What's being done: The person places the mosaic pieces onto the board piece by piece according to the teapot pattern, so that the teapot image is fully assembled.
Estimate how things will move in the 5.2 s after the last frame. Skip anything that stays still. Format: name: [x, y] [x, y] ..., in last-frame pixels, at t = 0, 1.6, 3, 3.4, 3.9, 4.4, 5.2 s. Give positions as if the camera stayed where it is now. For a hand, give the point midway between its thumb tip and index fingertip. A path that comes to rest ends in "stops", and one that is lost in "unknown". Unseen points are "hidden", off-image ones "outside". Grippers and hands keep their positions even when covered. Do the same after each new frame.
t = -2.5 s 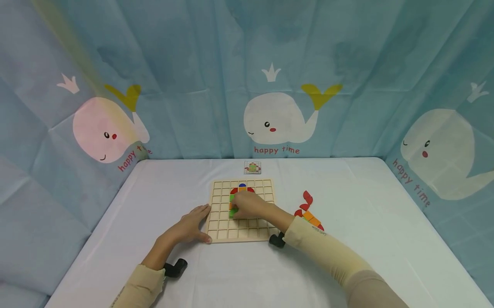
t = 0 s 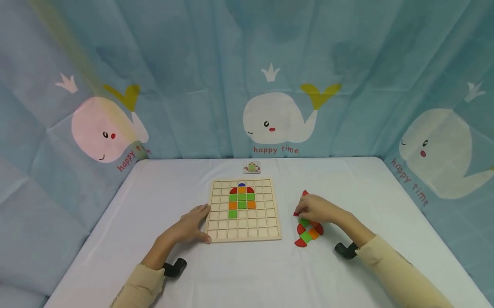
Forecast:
orange square tile: hidden [313, 213] [256, 208] [245, 210] [242, 213] stops
right hand: [294, 219] [309, 216] [251, 211] [240, 213] [236, 216] [239, 214] [281, 210]

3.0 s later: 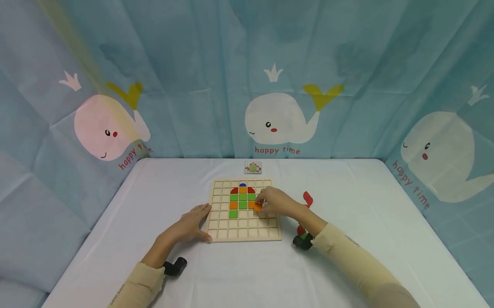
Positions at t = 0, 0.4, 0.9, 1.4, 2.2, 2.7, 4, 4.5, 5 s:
orange square tile: [257, 208] [246, 210] [243, 213] stops
green square tile: [304, 223] [304, 223] [304, 223] [304, 223] [304, 223] [304, 223] [304, 221] [297, 212] [287, 208]
right hand: [252, 211] [240, 213] [237, 216] [240, 214] [281, 211] [298, 227] [299, 226] [293, 216] [283, 211]

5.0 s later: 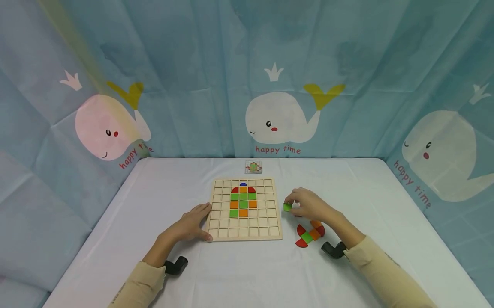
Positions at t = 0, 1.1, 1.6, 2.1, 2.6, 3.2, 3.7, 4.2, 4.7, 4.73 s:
green square tile: [288, 207] [261, 207] [252, 212] stops
right hand: [283, 211] [256, 211] [247, 215] [247, 217] [249, 215] [271, 198] [297, 205] [312, 224] stops

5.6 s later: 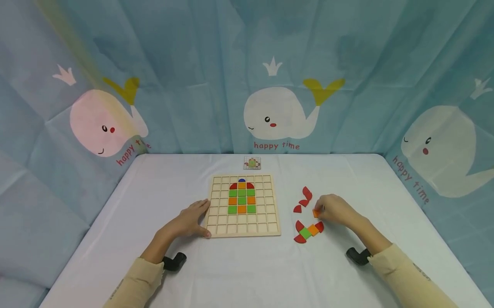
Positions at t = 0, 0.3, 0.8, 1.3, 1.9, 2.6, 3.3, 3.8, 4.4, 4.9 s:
orange square tile: [316, 213] [316, 212] [291, 208] [259, 208] [234, 217] stops
right hand: [312, 217] [311, 216] [286, 213] [254, 212] [228, 220] [229, 224] [239, 216] [274, 217] [299, 238] [302, 240]

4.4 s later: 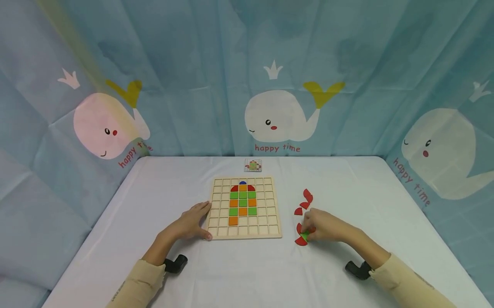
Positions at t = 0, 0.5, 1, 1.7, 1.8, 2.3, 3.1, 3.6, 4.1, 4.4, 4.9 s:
green square tile: [306, 235] [308, 235] [307, 234] [282, 222] [278, 221] [256, 218] [242, 220] stops
right hand: [300, 240] [304, 242] [301, 241] [276, 226] [272, 225] [249, 223] [235, 225] [236, 226] [249, 219] [265, 220] [291, 228]

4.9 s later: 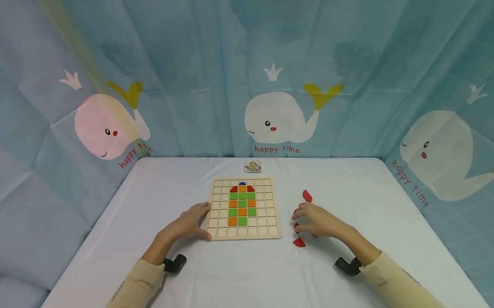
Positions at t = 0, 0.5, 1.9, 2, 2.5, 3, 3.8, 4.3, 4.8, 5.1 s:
orange square tile: [314, 235] [315, 231] [314, 230] [314, 230] [310, 224] [281, 215] [254, 219] stops
right hand: [290, 228] [306, 233] [309, 234] [309, 234] [305, 228] [277, 220] [247, 224] [245, 225] [248, 221] [264, 207]

